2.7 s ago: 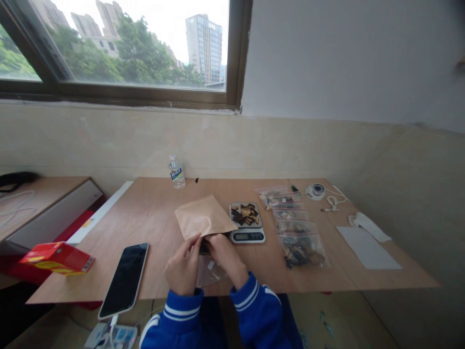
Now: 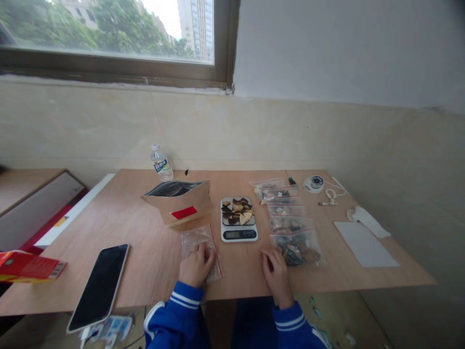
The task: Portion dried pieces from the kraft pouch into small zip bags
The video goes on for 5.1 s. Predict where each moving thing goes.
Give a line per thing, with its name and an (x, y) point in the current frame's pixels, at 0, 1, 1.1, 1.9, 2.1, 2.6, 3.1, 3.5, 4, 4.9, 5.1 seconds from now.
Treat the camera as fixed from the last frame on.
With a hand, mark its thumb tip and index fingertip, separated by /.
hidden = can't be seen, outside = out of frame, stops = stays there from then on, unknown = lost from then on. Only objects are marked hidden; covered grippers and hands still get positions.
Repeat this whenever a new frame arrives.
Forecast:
small clear zip bag: (201, 252) (216, 258) (199, 254) (213, 253) (210, 256) (214, 246) (218, 252) (213, 247) (211, 246) (204, 242) (202, 243)
pale dried slices: (246, 217) (246, 217) (246, 217) (246, 217) (247, 216) (257, 215) (227, 232) (213, 236) hidden hidden hidden
bunch of dark dried pieces: (235, 210) (235, 210) (235, 210) (235, 210) (235, 210) (235, 210) (235, 210) (235, 210) (231, 211) (206, 236) (203, 236)
left hand: (212, 250)/(207, 257) (209, 256)/(211, 263) (197, 253)/(199, 264) (195, 250)/(194, 268) (202, 249)/(202, 265) (209, 240)/(210, 253) (214, 246)/(218, 255) (205, 246)/(210, 257) (203, 247)/(206, 259) (196, 242)/(202, 248) (193, 243)/(197, 249)
right hand: (265, 257)/(259, 253) (223, 255)/(222, 255) (234, 248)/(233, 258) (245, 237)/(243, 240) (246, 216)/(252, 207) (252, 213)/(255, 209) (221, 236)/(218, 226) (230, 215)/(226, 207) (227, 212)/(227, 213) (218, 206)/(214, 204) (224, 208)/(221, 205)

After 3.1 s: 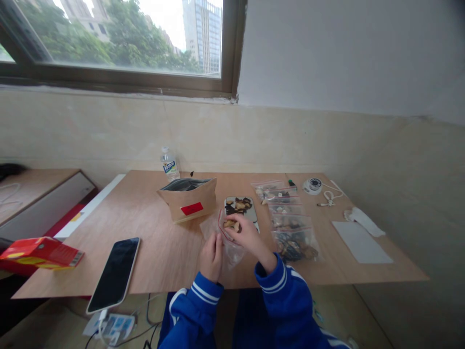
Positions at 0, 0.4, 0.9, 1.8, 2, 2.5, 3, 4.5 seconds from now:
small clear zip bag: (224, 242) (219, 238) (217, 238) (211, 235) (209, 235) (208, 236) (207, 236) (210, 241)
pale dried slices: (232, 225) (219, 229) hidden hidden hidden hidden hidden hidden
bunch of dark dried pieces: (238, 206) (238, 206) (234, 209) (212, 229) (210, 229) (209, 228) (208, 233) (211, 235)
left hand: (220, 237)/(223, 245) (211, 237)/(216, 247) (210, 238)/(212, 249) (203, 234)/(208, 241) (200, 234)/(204, 241) (200, 232)/(204, 239) (200, 234)/(203, 241) (200, 237)/(206, 240)
right hand: (226, 228)/(223, 219) (234, 210)/(230, 203) (230, 209)/(230, 210) (223, 203)/(219, 201) (227, 206)/(224, 203) (226, 207)/(224, 201) (241, 212)/(238, 212) (237, 204)/(232, 197)

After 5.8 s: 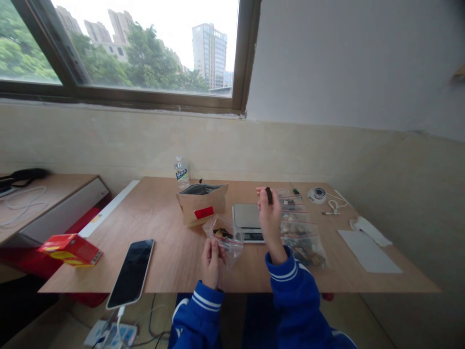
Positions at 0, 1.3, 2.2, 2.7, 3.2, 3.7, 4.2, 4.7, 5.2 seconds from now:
small clear zip bag: (224, 241) (251, 260) (247, 249) (247, 252) (249, 250) (250, 252) (251, 252) (250, 255) (247, 254)
bunch of dark dried pieces: (223, 235) hidden (247, 254) (248, 256) (249, 254) (251, 257) (252, 256) hidden hidden
left hand: (217, 241)/(221, 249) (249, 259)/(253, 246) (228, 234)/(231, 235) (231, 238)/(231, 237) (231, 238)/(230, 237) (232, 240)/(232, 238) (234, 241)/(234, 239) (236, 243)/(237, 242) (232, 241)/(233, 239)
right hand: (262, 192)/(255, 189) (264, 256)/(252, 250) (268, 237)/(263, 240) (268, 238)/(266, 238) unknown

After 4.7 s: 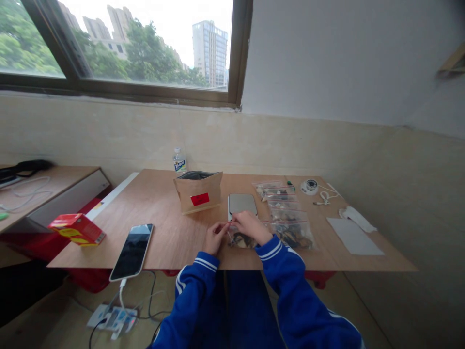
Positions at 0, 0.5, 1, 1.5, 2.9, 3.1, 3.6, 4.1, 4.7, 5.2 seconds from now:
small clear zip bag: (242, 237) (239, 236) (240, 238) (239, 240) (284, 232) (287, 235) (290, 236) (291, 236) (289, 241) (289, 241)
small zip bag of dried pieces: hidden hidden hidden hidden hidden hidden hidden hidden (288, 214) (265, 214)
left hand: (229, 226)/(230, 225) (225, 224)/(226, 223) (227, 225)/(228, 224) (224, 224)/(224, 223) (216, 221)/(221, 224) (217, 221)/(220, 225) (219, 222)/(223, 226) stops
right hand: (233, 223)/(233, 224) (231, 225)/(233, 224) (233, 226)/(234, 226) (238, 227)/(238, 228) (280, 219)/(281, 215) (294, 211)/(294, 206) (303, 226)/(297, 223) (303, 226)/(297, 224) (304, 226)/(299, 220) unknown

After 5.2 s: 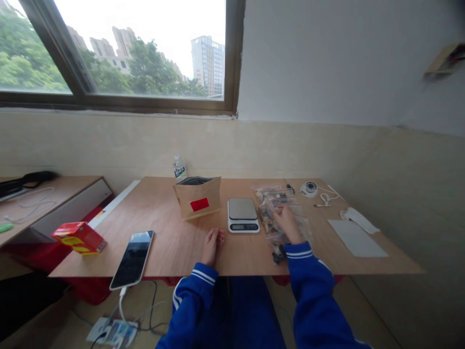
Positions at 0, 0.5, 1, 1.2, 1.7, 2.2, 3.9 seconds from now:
small zip bag of dried pieces: (264, 217) (235, 217) (215, 242) (216, 242) (216, 242) (216, 247) (201, 224)
left hand: (219, 229)/(223, 233) (210, 239)/(216, 242) (217, 241)/(212, 246) (217, 241)/(214, 246) (215, 238)/(215, 245) (215, 239)/(217, 251) (200, 224)/(201, 218)

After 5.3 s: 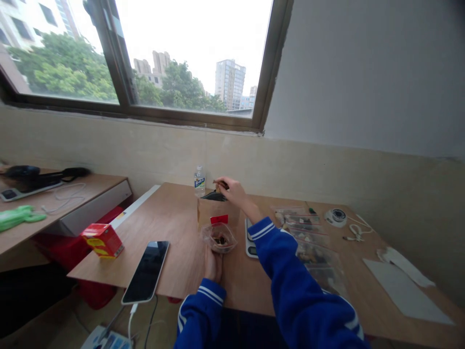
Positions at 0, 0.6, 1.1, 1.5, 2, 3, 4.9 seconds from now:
pinch of brown dried pieces: (220, 184) (222, 195) hidden hidden hidden hidden hidden
left hand: (212, 238)/(215, 232) (213, 238)/(216, 232) (213, 240)/(216, 232) (220, 250)/(217, 232) (227, 248)/(223, 234) (226, 244)/(223, 233) (222, 240)/(227, 234)
right hand: (221, 184)/(216, 182) (220, 196)/(213, 196) (225, 199)/(217, 196) (224, 238)/(218, 243) (229, 250)/(225, 247) (227, 244)/(224, 237) unknown

